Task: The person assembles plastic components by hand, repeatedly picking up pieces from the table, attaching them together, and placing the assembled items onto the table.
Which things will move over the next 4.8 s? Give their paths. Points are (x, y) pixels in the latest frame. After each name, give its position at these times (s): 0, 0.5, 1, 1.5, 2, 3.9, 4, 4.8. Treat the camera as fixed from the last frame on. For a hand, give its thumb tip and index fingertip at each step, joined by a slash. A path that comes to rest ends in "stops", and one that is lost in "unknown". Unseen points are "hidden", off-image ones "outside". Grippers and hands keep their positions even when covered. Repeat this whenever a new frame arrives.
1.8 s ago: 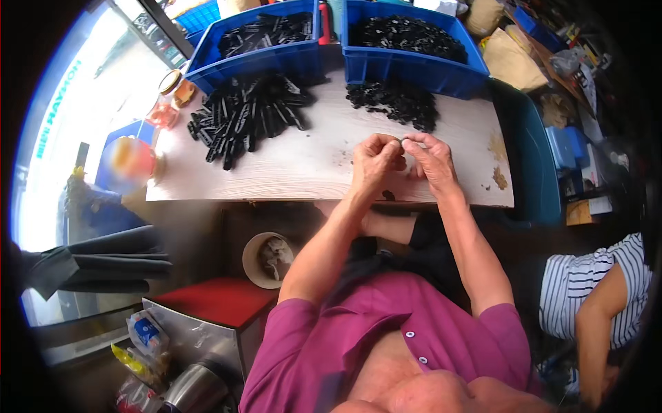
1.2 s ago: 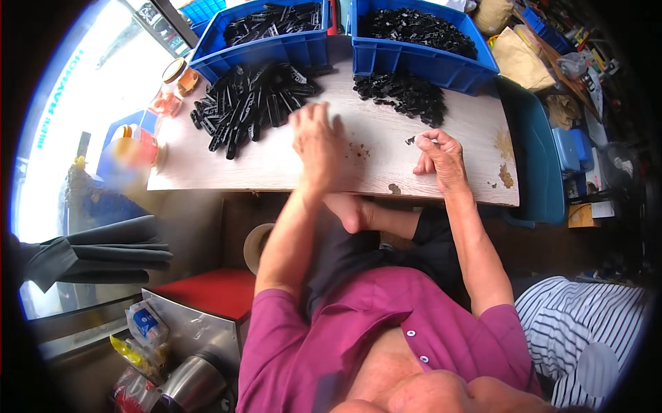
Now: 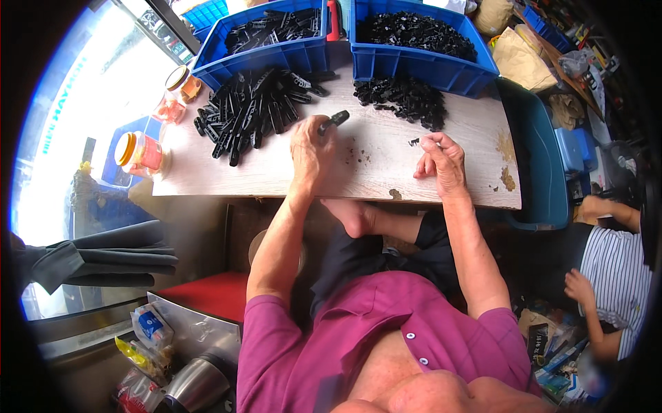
long black plastic shell: (333, 122) (357, 135) (381, 149) (410, 156) (417, 157) hidden hidden hidden
left hand: (332, 129)/(327, 124) (361, 145)/(357, 137) (378, 155)/(374, 146) (420, 162)/(418, 154) (415, 150)/(414, 153) (417, 149)/(418, 154) (416, 146)/(416, 151) (288, 126)/(281, 111)

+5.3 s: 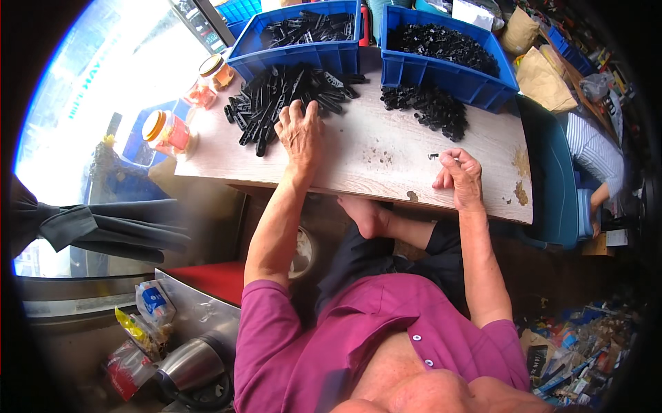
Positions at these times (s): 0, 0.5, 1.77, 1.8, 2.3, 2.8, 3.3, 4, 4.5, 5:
long black plastic shell: hidden hidden (372, 145) (372, 145) (371, 146) (371, 146) (391, 149) (421, 162) (426, 162) (434, 160)
long black plastic shell: hidden (335, 114) (358, 117) stops
left hand: (317, 123)/(318, 106) (320, 127)/(322, 109) (368, 149)/(361, 138) (369, 148)/(362, 135) (424, 159)/(424, 161) (424, 163)/(426, 161) (390, 156)/(388, 146) (432, 163)/(431, 160) (422, 155)/(423, 158) (421, 151)/(421, 147)
right hand: (444, 155)/(443, 159) (443, 156)/(441, 157) (442, 156)/(441, 157) (443, 156)/(441, 157) (434, 166)/(435, 161) (434, 166)/(435, 163) (446, 156)/(444, 155) (439, 159)/(437, 156) (433, 153)/(435, 164) (446, 154)/(444, 165)

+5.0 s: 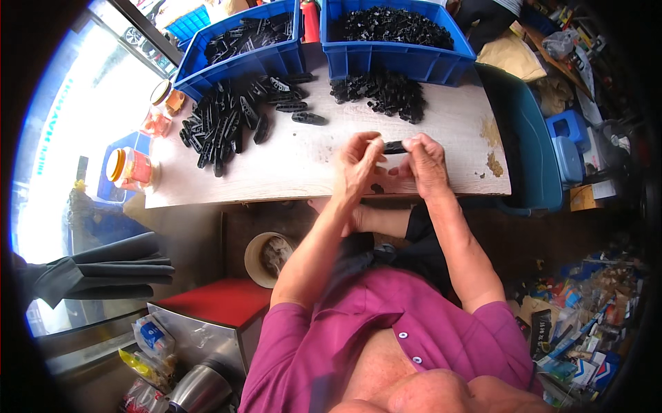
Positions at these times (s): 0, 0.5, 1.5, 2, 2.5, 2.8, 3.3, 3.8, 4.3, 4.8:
long black plastic shell: (394, 148) (494, 127) hidden hidden hidden hidden hidden hidden hidden hidden
long black plastic shell: (309, 119) (309, 119) (309, 119) (300, 117) (350, 138) (378, 147) (381, 147) (379, 145) (381, 150) (439, 128)
small black plastic clip: hidden hidden (379, 139) (382, 140) (390, 133) (392, 141) hidden hidden hidden hidden
left hand: (379, 141)/(380, 137) (341, 109)/(339, 104) (374, 148)/(374, 142) (311, 122)/(297, 109) (353, 145)/(349, 137) (385, 153)/(382, 143) (382, 148)/(385, 144) (372, 142)/(375, 141) (378, 148)/(380, 145) (360, 103)/(351, 100)
right hand: (407, 140)/(407, 151) (509, 127)/(496, 134) (386, 141)/(388, 141) (394, 137)/(393, 140) (402, 134)/(399, 135) (402, 141)/(400, 139) (397, 145)/(397, 142) (396, 132)/(397, 144) (390, 143)/(397, 156) (453, 123)/(452, 144)

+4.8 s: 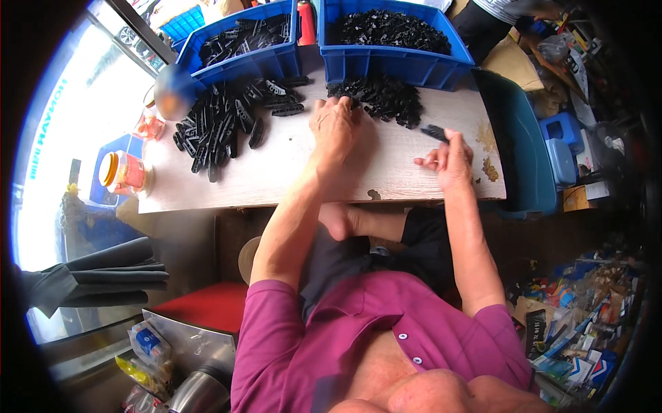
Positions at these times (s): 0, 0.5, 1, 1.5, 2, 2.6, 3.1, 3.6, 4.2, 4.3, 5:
long black plastic shell: (288, 110) (288, 110) (288, 110) (286, 105) (305, 105) (352, 141) (377, 155) (385, 153) (382, 153) (386, 151) (505, 142)
small black plastic clip: hidden (363, 121) (388, 136) (393, 141) (393, 141) (399, 136) (386, 146) hidden hidden hidden hidden
left hand: (356, 107)/(347, 105) (361, 125)/(358, 125) (381, 148)/(381, 138) (296, 121)/(294, 104) (305, 122)/(304, 101) (354, 147)/(347, 138) (390, 159)/(387, 149) (384, 148)/(386, 147) (379, 147)/(380, 145) (379, 143)/(381, 144) (371, 125)/(371, 115)
right hand: (449, 129)/(448, 149) (444, 128)/(440, 132) (397, 136)/(396, 133) (404, 138)/(403, 139) (403, 138)/(404, 140) (410, 136)/(408, 136) (397, 144)/(396, 142) (396, 146)/(395, 145) (392, 143)/(396, 156) (396, 142)/(399, 154) (484, 134)/(477, 145)

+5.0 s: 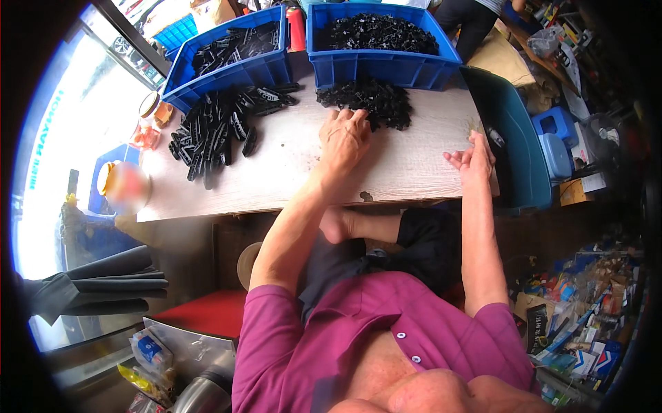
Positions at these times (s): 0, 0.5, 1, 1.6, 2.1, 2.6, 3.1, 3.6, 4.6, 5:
long black plastic shell: (249, 141) (249, 141) (249, 141) (249, 141) (249, 141) (249, 141) (259, 143) (303, 149) (359, 161) (379, 157)
small black plastic clip: hidden hidden hidden (371, 145) (371, 145) (373, 154) (378, 150) (380, 145) (389, 141) (389, 150)
left hand: (362, 129)/(361, 119) (371, 138)/(372, 131) (334, 130)/(334, 117) (372, 153)/(367, 142) (373, 153)/(366, 146) (376, 161)/(372, 152) (259, 150)/(252, 142) (307, 155)/(298, 149) (360, 168)/(353, 159) (391, 160)/(387, 154)
right hand: (474, 132)/(468, 143) (417, 134)/(419, 137) (400, 133)/(401, 136) (380, 145)/(378, 141) (380, 150)/(379, 144) (382, 149)/(382, 147) (388, 145)/(388, 146) (390, 142)/(390, 142) (400, 139)/(398, 138) (398, 147)/(397, 145)

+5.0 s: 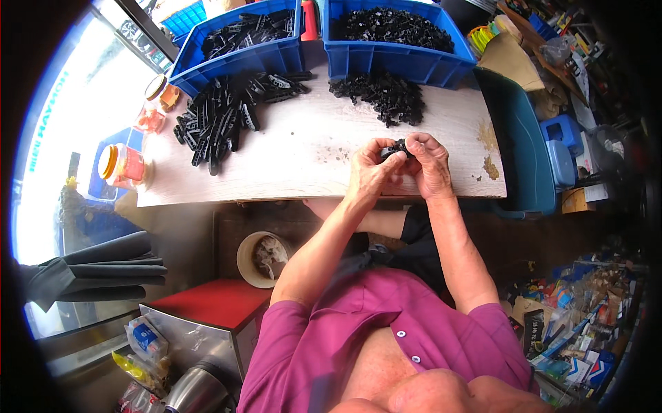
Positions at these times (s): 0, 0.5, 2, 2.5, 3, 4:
long black plastic shell: (281, 96) (281, 96) (281, 96) (281, 96) (281, 96) (311, 103)
small black plastic clip: hidden hidden hidden (396, 129) (404, 142) (402, 139)
left hand: (403, 154)/(400, 148) (400, 150)/(397, 147) (385, 124)/(381, 120) (389, 138)/(389, 134) (327, 115)/(323, 100) (306, 116)/(309, 99)
right hand: (410, 142)/(409, 140) (408, 142)/(405, 141) (464, 129)/(460, 136) (415, 132)/(414, 130) (414, 138)/(414, 142) (412, 136)/(412, 137)

